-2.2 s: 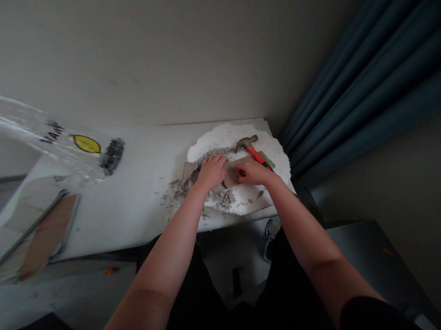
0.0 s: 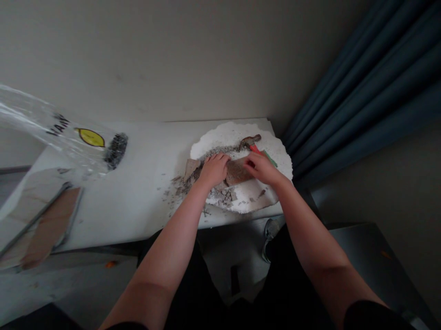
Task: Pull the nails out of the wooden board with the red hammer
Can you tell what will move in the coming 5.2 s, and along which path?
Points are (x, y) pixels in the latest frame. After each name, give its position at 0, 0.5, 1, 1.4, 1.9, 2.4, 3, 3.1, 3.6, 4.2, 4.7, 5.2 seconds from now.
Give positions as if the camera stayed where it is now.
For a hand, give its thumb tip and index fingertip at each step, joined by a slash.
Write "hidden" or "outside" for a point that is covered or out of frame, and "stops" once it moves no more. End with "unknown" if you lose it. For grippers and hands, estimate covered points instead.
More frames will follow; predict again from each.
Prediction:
bunch of small metal nails: hidden (238, 162) (233, 162) (233, 161) (233, 161) (233, 161) (239, 161) (239, 161) (228, 158) stops
left hand: (225, 166)/(231, 161) (237, 164)/(238, 167) (235, 163)/(234, 168) (234, 163)/(234, 168) (234, 163)/(235, 168) (235, 163)/(234, 169) (236, 164)/(238, 168) (238, 165)/(240, 169) (228, 151)/(231, 157) (225, 151)/(229, 154) (225, 151)/(229, 155) (227, 153)/(230, 158)
right hand: (246, 166)/(247, 168) (240, 168)/(241, 168) (243, 176)/(242, 177) (243, 176)/(242, 178) (242, 177)/(242, 177) (241, 176)/(242, 177) (242, 164)/(245, 165) (241, 162)/(243, 163) (242, 173)/(241, 175) (241, 176)/(241, 177) (239, 176)/(240, 177) (242, 170)/(243, 172)

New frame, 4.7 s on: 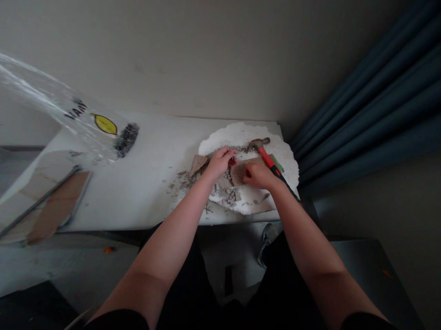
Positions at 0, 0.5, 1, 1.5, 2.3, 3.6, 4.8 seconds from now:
bunch of small metal nails: (234, 159) (235, 160) (245, 164) (246, 165) (237, 160) (238, 161) (246, 162)
left hand: (234, 150)/(236, 155) (235, 153)/(238, 158) (247, 168)/(251, 171) (247, 164)/(248, 168) (240, 155)/(240, 159) (241, 155)/(240, 160) (249, 166)/(248, 169)
right hand: (245, 177)/(246, 178) (248, 171)/(249, 173) (247, 163)/(249, 166) (248, 160)/(251, 164) (246, 177)/(245, 178) (243, 178)/(244, 178) (249, 161)/(251, 163)

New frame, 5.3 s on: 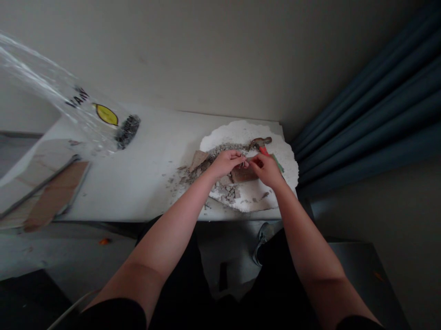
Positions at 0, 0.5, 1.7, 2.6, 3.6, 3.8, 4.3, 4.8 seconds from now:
bunch of small metal nails: (245, 163) (237, 160) (228, 165) (226, 165) (224, 167) (216, 157) (218, 156) (221, 159)
left hand: (247, 159)/(244, 163) (240, 155)/(239, 158) (230, 173)/(230, 170) (231, 176)/(228, 173) (228, 175)/(227, 173) (223, 150)/(218, 154) (221, 145)/(220, 152) (227, 144)/(226, 154)
right hand: (250, 164)/(251, 166) (245, 175)/(243, 176) (243, 176)/(242, 175) (238, 178)/(237, 176) (244, 176)/(242, 176) (243, 175)/(243, 176) (242, 176)/(242, 176) (246, 173)/(247, 173)

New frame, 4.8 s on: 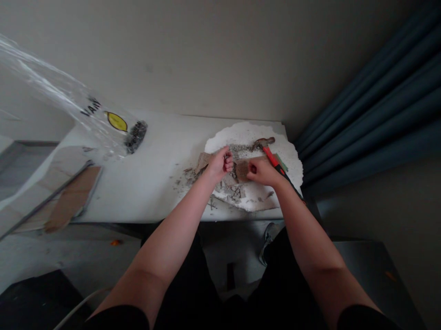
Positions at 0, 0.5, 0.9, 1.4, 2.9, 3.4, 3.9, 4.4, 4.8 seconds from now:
bunch of small metal nails: (226, 159) (244, 170) (242, 163) (232, 161) (242, 162) (233, 160) stops
left hand: (231, 145)/(230, 155) (248, 163)/(250, 168) (245, 154)/(244, 162) (238, 147)/(236, 157) (244, 154)/(246, 164) (236, 148)/(238, 156) stops
right hand: (250, 173)/(252, 173) (250, 171)/(250, 170) (250, 162)/(251, 162) (246, 176)/(245, 177) (246, 161)/(246, 161) (246, 176)/(245, 177) stops

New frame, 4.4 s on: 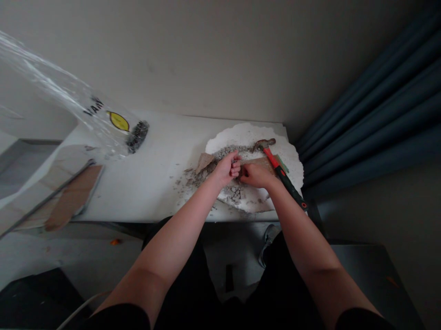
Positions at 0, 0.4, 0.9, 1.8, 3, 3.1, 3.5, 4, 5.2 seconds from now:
left hand: (239, 151)/(240, 159) (239, 150)/(239, 158) (238, 150)/(238, 159) (240, 152)/(241, 161) (238, 152)/(240, 160) (238, 151)/(240, 160) (238, 153)/(240, 160) (239, 153)/(240, 160) (240, 166)/(239, 165)
right hand: (242, 178)/(244, 180) (245, 177)/(243, 177) (246, 175)/(247, 175) (245, 166)/(245, 167) (241, 177)/(241, 178) stops

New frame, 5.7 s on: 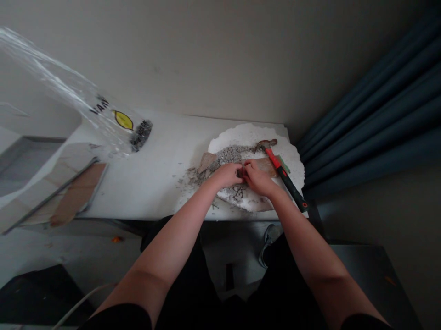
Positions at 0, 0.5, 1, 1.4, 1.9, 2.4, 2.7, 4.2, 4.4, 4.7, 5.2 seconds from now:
bunch of small metal nails: (239, 171) (239, 171) (238, 173) (240, 173) (235, 159) (247, 170) (248, 169) hidden (190, 167) (181, 168) (181, 161)
left hand: (243, 182)/(242, 178) (241, 181)/(242, 177) (241, 181)/(241, 178) (242, 182)/(241, 178) (242, 161)/(239, 163) (250, 153)/(254, 168) (252, 155)/(253, 165) unknown
right hand: (245, 176)/(242, 173) (244, 178)/(244, 176) (245, 178)/(243, 179) (246, 177)/(246, 178) (254, 169)/(256, 171) (245, 163)/(250, 169) (254, 160)/(257, 157) (258, 169)/(257, 165) (253, 166)/(251, 162) (250, 169)/(247, 166) (259, 173)/(255, 168)

